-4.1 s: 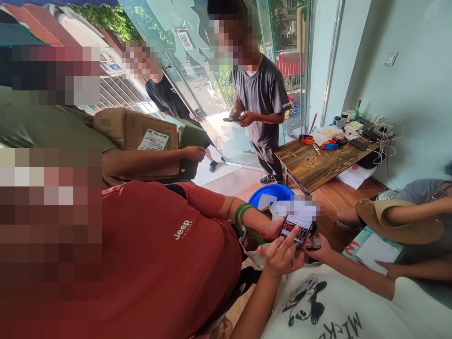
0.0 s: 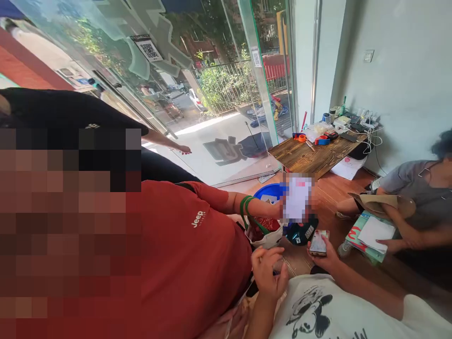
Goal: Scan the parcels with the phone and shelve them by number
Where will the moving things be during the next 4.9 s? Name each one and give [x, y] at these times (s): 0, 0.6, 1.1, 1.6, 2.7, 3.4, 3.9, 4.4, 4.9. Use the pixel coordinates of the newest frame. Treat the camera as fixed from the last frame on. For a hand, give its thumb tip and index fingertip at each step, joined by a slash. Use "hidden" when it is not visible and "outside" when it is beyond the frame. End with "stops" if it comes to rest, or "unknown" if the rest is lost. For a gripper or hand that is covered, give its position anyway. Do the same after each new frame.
smartphone with red and white app screen: [319, 243] [316, 254] [323, 254] [320, 248] [323, 243] [323, 245] [323, 245] [323, 250] [321, 251]
left hand: [281, 261]/[283, 259] [302, 249]/[317, 241] [310, 252]/[319, 240] [314, 256]/[313, 235] [322, 264]/[312, 230] [322, 276]/[312, 233] [313, 272]/[312, 235] [320, 262]/[313, 237] [318, 264]/[314, 239]
right hand: [318, 235]/[315, 237] [322, 253]/[318, 241] [319, 229]/[319, 227] [322, 238]/[317, 231] [323, 268]/[321, 234] [327, 235]/[321, 235] [335, 231]/[322, 241] [326, 231]/[321, 231] [316, 225]/[321, 222]

